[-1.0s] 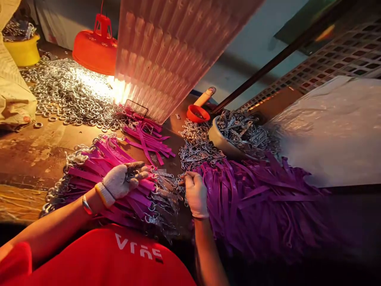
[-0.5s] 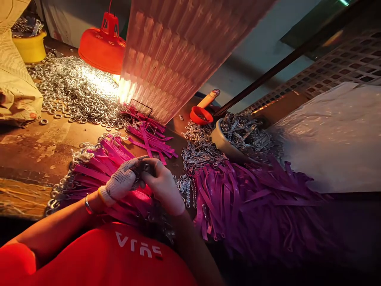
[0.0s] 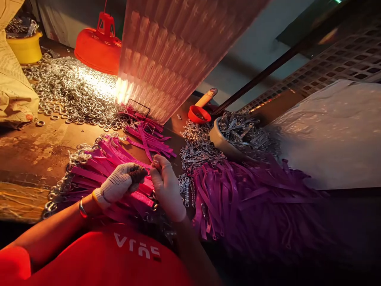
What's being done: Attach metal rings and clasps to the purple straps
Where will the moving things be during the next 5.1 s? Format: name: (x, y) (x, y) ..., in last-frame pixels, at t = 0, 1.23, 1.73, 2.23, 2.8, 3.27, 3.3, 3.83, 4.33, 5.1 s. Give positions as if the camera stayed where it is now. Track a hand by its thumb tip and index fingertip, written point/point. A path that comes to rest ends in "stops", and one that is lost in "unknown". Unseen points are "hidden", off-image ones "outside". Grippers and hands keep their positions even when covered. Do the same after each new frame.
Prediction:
purple strap: hidden (157, 161) (170, 144) (163, 163) (145, 172) (141, 162) (140, 162) (137, 158) hidden hidden
metal clasp: (151, 165) hidden hidden hidden hidden (171, 178) (173, 178) hidden hidden hidden
metal clasp: hidden hidden hidden hidden hidden hidden hidden (185, 174) (170, 172) (151, 179)
left hand: (147, 170)/(143, 180) (158, 160)/(159, 159) unknown

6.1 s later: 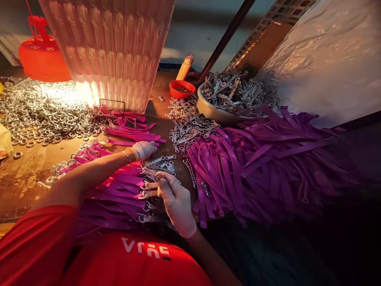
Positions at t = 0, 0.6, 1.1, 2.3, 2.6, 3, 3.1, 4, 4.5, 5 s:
bunch of metal rings: hidden hidden hidden hidden hidden (108, 190) (113, 195) hidden hidden hidden
purple strap: hidden (125, 163) (125, 166) (114, 164) hidden hidden hidden hidden hidden hidden
metal clasp: hidden hidden hidden hidden hidden (177, 170) (175, 172) (127, 183) (144, 167) (139, 177)
right hand: (161, 180)/(154, 174) (137, 172)/(132, 165) (128, 186)/(128, 169) (185, 164)/(188, 163) (187, 162)/(187, 161) (183, 163)/(180, 159) (180, 162)/(176, 157) (128, 183)/(121, 180) (147, 173)/(142, 170) (138, 181)/(133, 176)

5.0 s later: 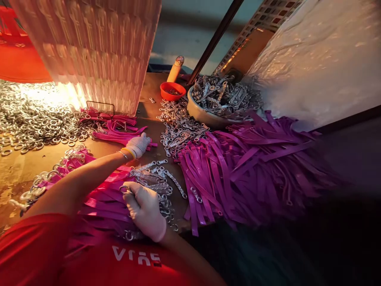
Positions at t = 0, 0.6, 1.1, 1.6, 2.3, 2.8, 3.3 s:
purple strap: (122, 140) (109, 168) (104, 183) (104, 180) (103, 179) (99, 178) (107, 178)
metal clasp: (126, 189) (121, 193) (117, 197) hidden hidden (141, 181) hidden
left hand: (147, 149)/(148, 143) (109, 187)/(110, 193) (107, 203)/(107, 206) (108, 206)/(107, 211) (113, 201)/(114, 207) (64, 178)/(72, 173) (92, 175)/(99, 172)
right hand: (126, 194)/(121, 188) (121, 183)/(117, 173) (112, 203)/(111, 184) (115, 205)/(122, 199) (119, 201)/(124, 194) (130, 193)/(141, 186) (168, 176)/(169, 171)

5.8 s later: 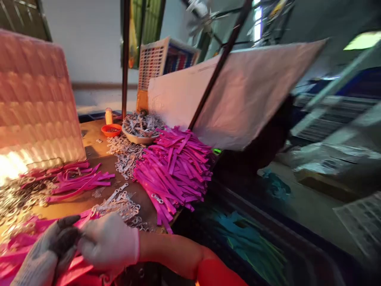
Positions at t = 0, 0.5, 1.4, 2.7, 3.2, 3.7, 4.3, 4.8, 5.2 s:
purple strap: hidden hidden (86, 211) (67, 216) (80, 213) hidden hidden hidden hidden
metal clasp: (80, 231) (106, 201) hidden (103, 206) hidden hidden hidden hidden hidden
metal clasp: hidden hidden hidden hidden hidden (86, 211) (52, 245) (78, 231) (91, 216)
left hand: (84, 234)/(79, 218) (105, 186)/(105, 192) (86, 211)/(85, 215) (24, 245)/(26, 232) (59, 213)/(65, 203) (70, 223)/(67, 212) (63, 237)/(65, 220) (73, 238)/(70, 221) (87, 206)/(88, 199)
right hand: (79, 244)/(90, 242) (107, 204)/(105, 209) (95, 205)/(90, 205) (96, 231)/(104, 220) (148, 138)/(148, 138) (88, 208)/(80, 209) (66, 246)/(53, 243) (80, 231)/(72, 221) (91, 217)/(95, 223)

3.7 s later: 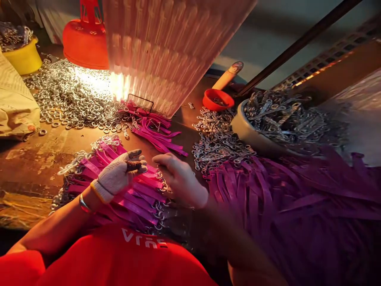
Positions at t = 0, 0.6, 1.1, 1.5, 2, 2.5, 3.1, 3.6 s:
purple strap: hidden hidden hidden (169, 145) (161, 139) (142, 149) (134, 164) (134, 160)
metal clasp: (156, 165) (127, 173) (147, 179) (160, 175) (187, 173) (165, 175) (139, 177) (142, 175)
left hand: (141, 164)/(141, 152) (138, 177)/(141, 162) (145, 185)/(142, 163) (169, 170)/(168, 159) (176, 159)/(178, 158) (153, 166)/(146, 171) (135, 185)/(134, 187) (136, 181)/(137, 184)
right hand: (159, 165)/(152, 159) (136, 184)/(128, 172) (149, 181)/(145, 167) (161, 176)/(160, 183) (191, 176)/(184, 169) (157, 169)/(152, 162) (146, 176)/(143, 170) (144, 181)/(145, 174)

